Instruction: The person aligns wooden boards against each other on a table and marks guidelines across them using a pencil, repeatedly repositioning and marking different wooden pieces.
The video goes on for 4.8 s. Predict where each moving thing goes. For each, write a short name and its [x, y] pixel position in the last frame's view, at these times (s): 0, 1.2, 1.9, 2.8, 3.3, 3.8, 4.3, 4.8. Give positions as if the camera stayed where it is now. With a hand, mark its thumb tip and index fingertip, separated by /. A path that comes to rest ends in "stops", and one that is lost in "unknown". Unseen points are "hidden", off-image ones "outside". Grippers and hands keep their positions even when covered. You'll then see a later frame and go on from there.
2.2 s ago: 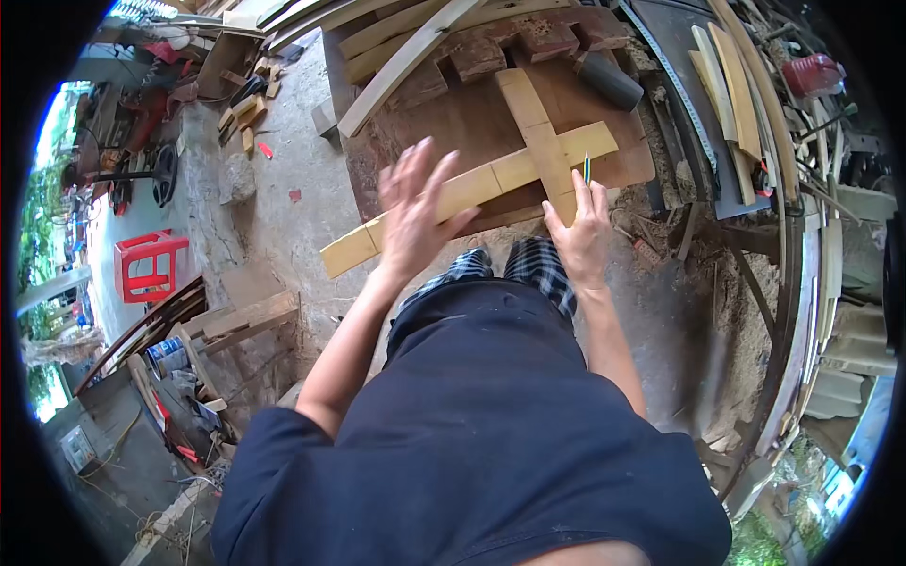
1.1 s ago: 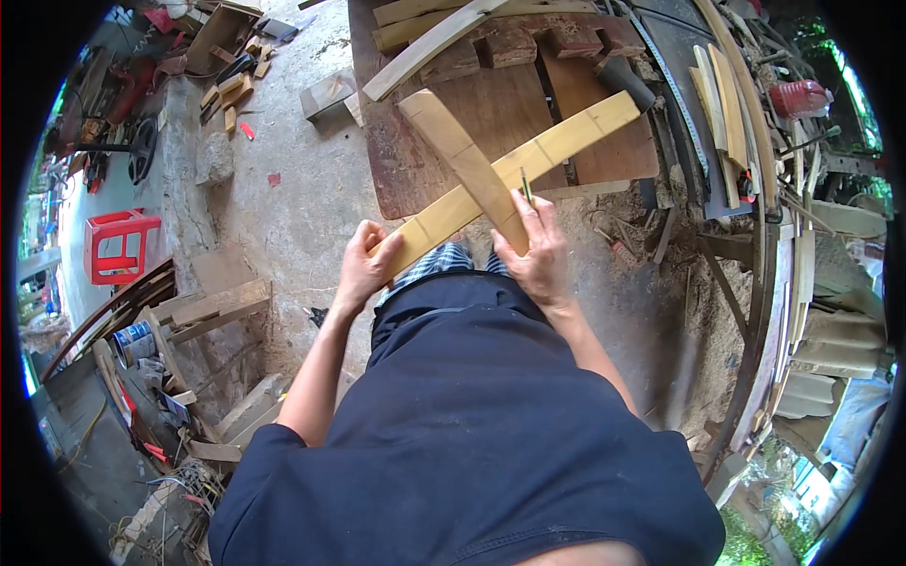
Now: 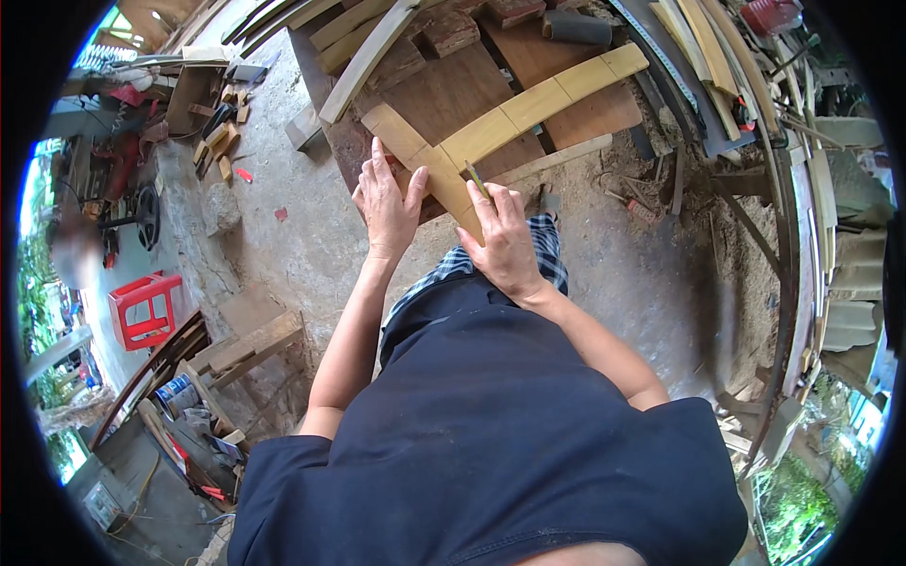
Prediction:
yellow and blue pencil: [480, 184] [502, 174] [512, 175] [475, 180] [476, 181] [486, 188] [473, 164] [479, 176]
left hand: [425, 171]/[372, 139] [418, 153]/[375, 129] [418, 156]/[380, 131] [424, 155]/[385, 131] stops
right hand: [462, 232]/[474, 182] [479, 209]/[486, 169] [502, 199]/[496, 165] [466, 179]/[461, 163] [468, 179]/[461, 163] [479, 185]/[473, 175] [468, 165]/[462, 154] [458, 226]/[476, 182]

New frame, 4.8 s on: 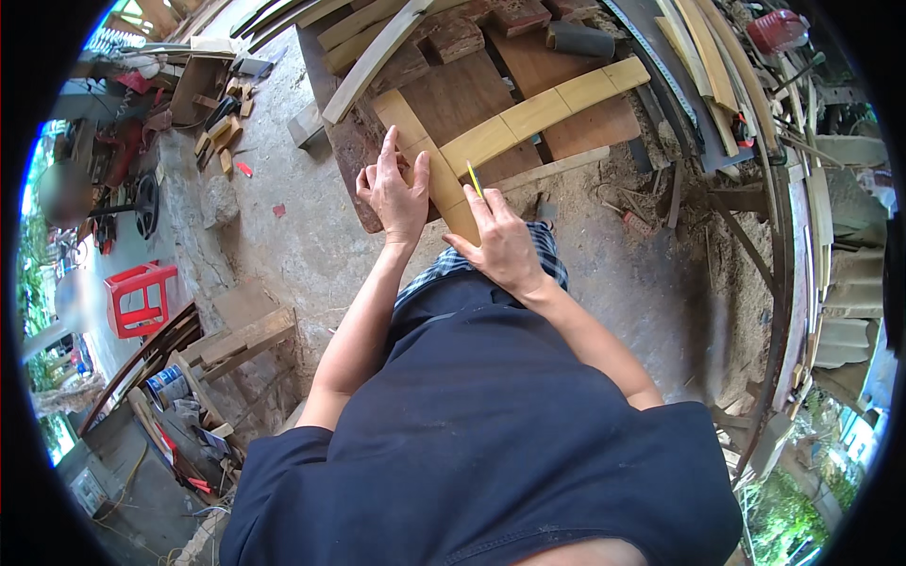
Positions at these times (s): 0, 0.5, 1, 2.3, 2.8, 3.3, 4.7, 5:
short tan wooden board: [432, 170] [486, 139] [483, 132] [486, 136] [485, 146] stops
yellow and blue pencil: [476, 183] [538, 156] [533, 148] [532, 150] [553, 137] [524, 129] [528, 123] [556, 160]
left hand: [426, 157]/[392, 130] [484, 150]/[463, 108] [495, 157]/[456, 103] [500, 170]/[452, 104] [500, 170]/[452, 103] [503, 170]/[455, 103] stops
right hand: [453, 230]/[472, 188] [511, 202]/[532, 162] [510, 193]/[530, 153] [507, 203]/[529, 152] [558, 121]/[535, 128] [522, 123]/[515, 122] [523, 120]/[518, 120] [545, 155]/[541, 152]

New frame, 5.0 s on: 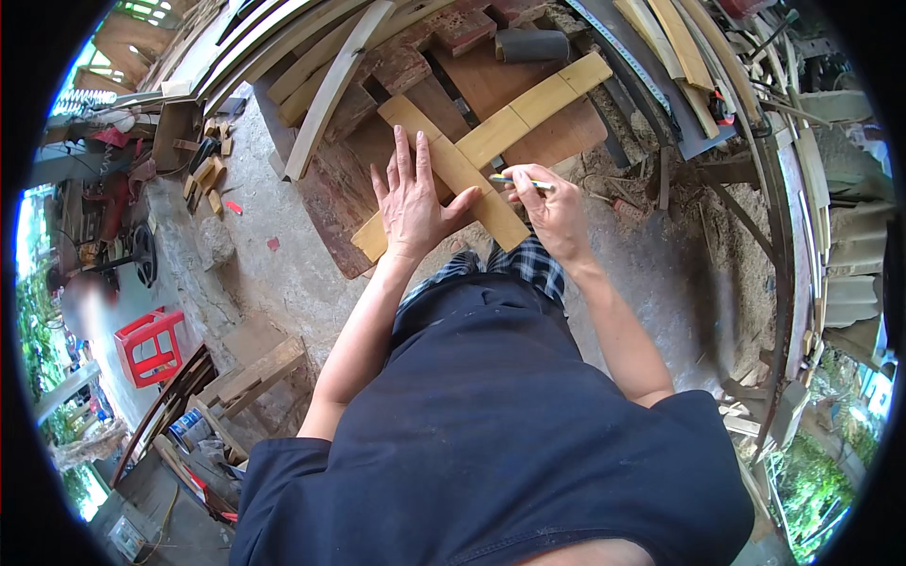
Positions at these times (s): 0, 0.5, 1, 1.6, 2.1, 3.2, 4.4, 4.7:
long curved yellow wooden slat: [477, 146] [479, 144] [448, 168] [438, 167] stops
short tan wooden board: [454, 170] [462, 148] [472, 159] [445, 159] [444, 158] [443, 158] [448, 168] [447, 168]
yellow and blue pencil: [521, 181] [517, 164] [528, 175] [495, 167] [492, 168] hidden [496, 160] [478, 165]
left hand: [478, 193]/[418, 133] [435, 210]/[408, 169] [383, 249]/[361, 214] [450, 177]/[430, 132] [461, 178]/[427, 126] stops
right hand: [508, 179]/[506, 174] [484, 212]/[506, 170] [497, 221]/[520, 181] [474, 216]/[490, 173] [471, 219]/[487, 173] unknown

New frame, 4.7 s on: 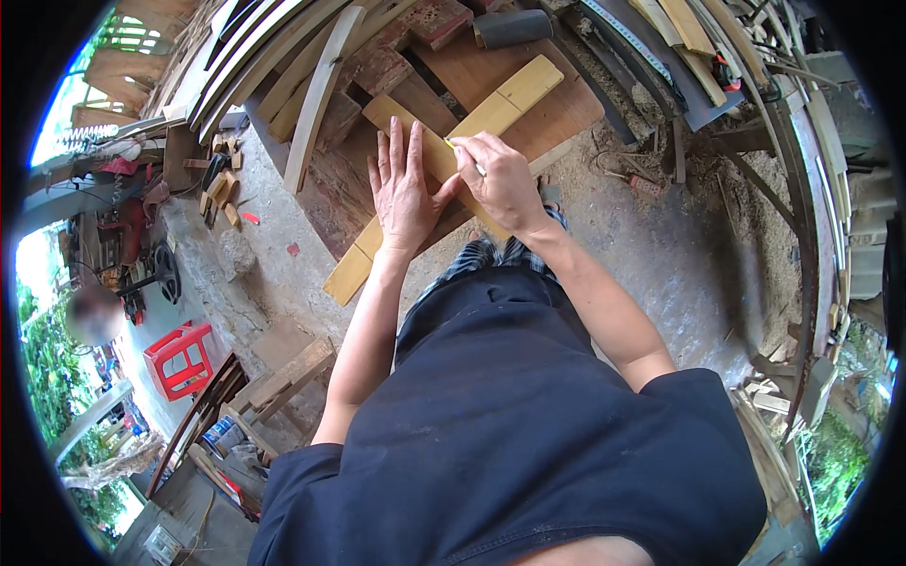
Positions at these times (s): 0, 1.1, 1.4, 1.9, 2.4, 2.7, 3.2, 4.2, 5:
long curved yellow wooden slat: [433, 163] [433, 163] [433, 163] [433, 163] [433, 163] [434, 170] [414, 196] stops
short tan wooden board: [442, 164] [442, 161] [443, 162] [446, 161] [441, 155] [437, 149] [464, 131] [449, 145] [449, 145]
yellow and blue pencil: [469, 160] [488, 172] [470, 152] [476, 157] hidden hidden hidden hidden hidden
right hand: [459, 150]/[456, 142] [480, 163]/[477, 159] [463, 146]/[460, 141] [470, 146]/[467, 144] [494, 190]/[505, 183] [463, 211]/[494, 177] [489, 197]/[518, 167] [483, 205]/[503, 170] [481, 209]/[498, 168]

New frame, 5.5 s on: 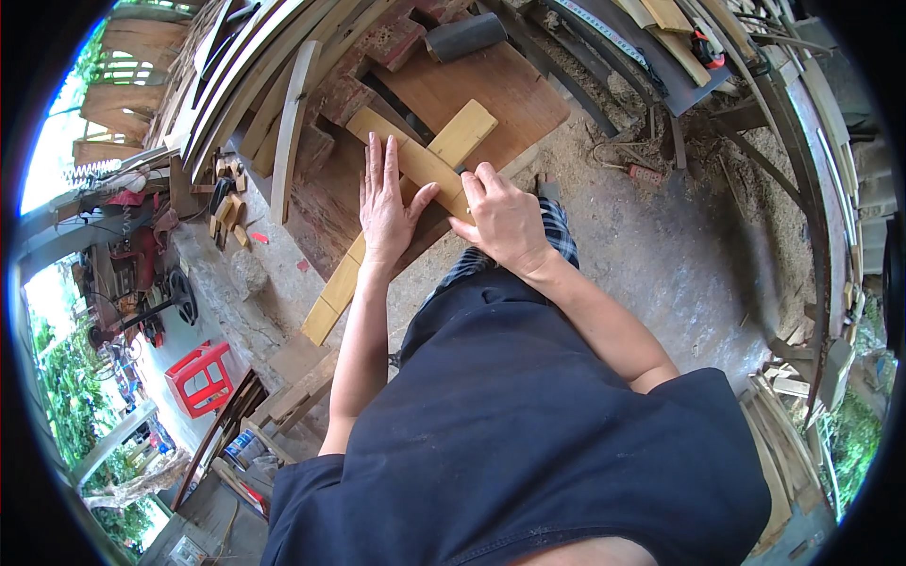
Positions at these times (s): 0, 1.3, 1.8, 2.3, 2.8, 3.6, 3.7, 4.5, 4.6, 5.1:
short tan wooden board: [420, 163] [429, 171] [432, 169] [434, 168] [436, 167] [436, 164] [437, 165] [493, 97] [499, 92] [506, 91]
yellow and blue pencil: hidden [464, 161] [474, 174] [479, 171] [482, 174] [510, 188] [508, 191] hidden hidden hidden
right hand: [458, 223]/[469, 181] [450, 156]/[452, 156] [466, 163]/[464, 165] [470, 163]/[467, 167] [472, 164]/[470, 167] [480, 172]/[494, 178] [477, 173]/[492, 176] [530, 164]/[547, 127] [539, 157]/[555, 120] [541, 158]/[558, 123]

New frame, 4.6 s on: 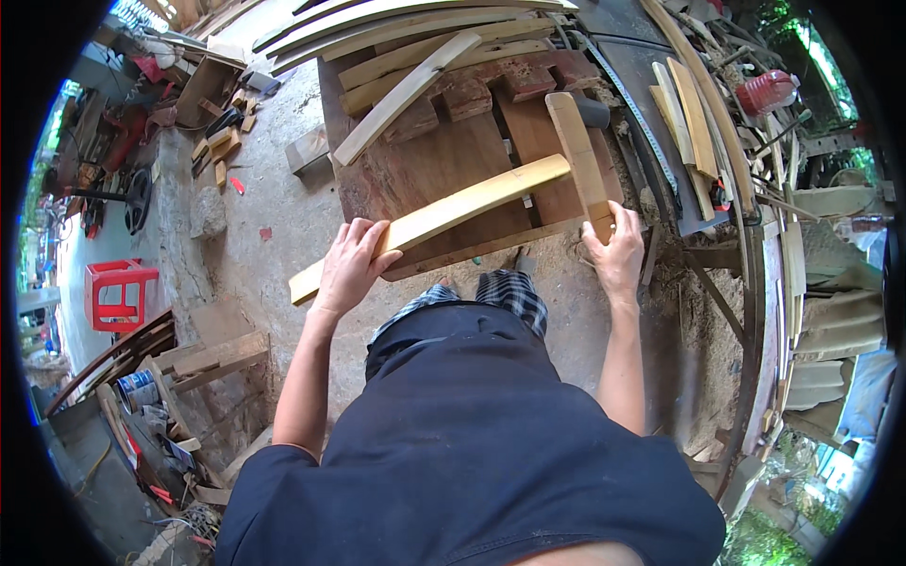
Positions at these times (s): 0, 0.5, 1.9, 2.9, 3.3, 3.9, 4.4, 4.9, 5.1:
long curved yellow wooden slat: [432, 219] [446, 208] [646, 153] [724, 143] stops
short tan wooden board: [580, 163] [582, 165] [534, 206] [534, 206] [534, 206] [534, 206] [534, 206] [519, 205] [516, 206]
short pale wooden board: hidden hidden [706, 140] [706, 140] [700, 136] [736, 132] [743, 138] [468, 162] [480, 166]
left hand: [394, 255]/[384, 220] [412, 226]/[404, 229] [562, 128]/[575, 100] [513, 168]/[508, 145] [511, 169]/[509, 144] [519, 165]/[518, 141] [574, 170]/[565, 121] [446, 186]/[439, 160] [455, 181]/[442, 156]
right hand: [588, 224]/[611, 203] [586, 227]/[609, 206] [673, 211]/[687, 199] [723, 177]/[736, 169] [703, 171]/[710, 172] [743, 154]/[755, 157] [795, 164]/[797, 153] [565, 210]/[570, 167] [555, 224]/[552, 187]

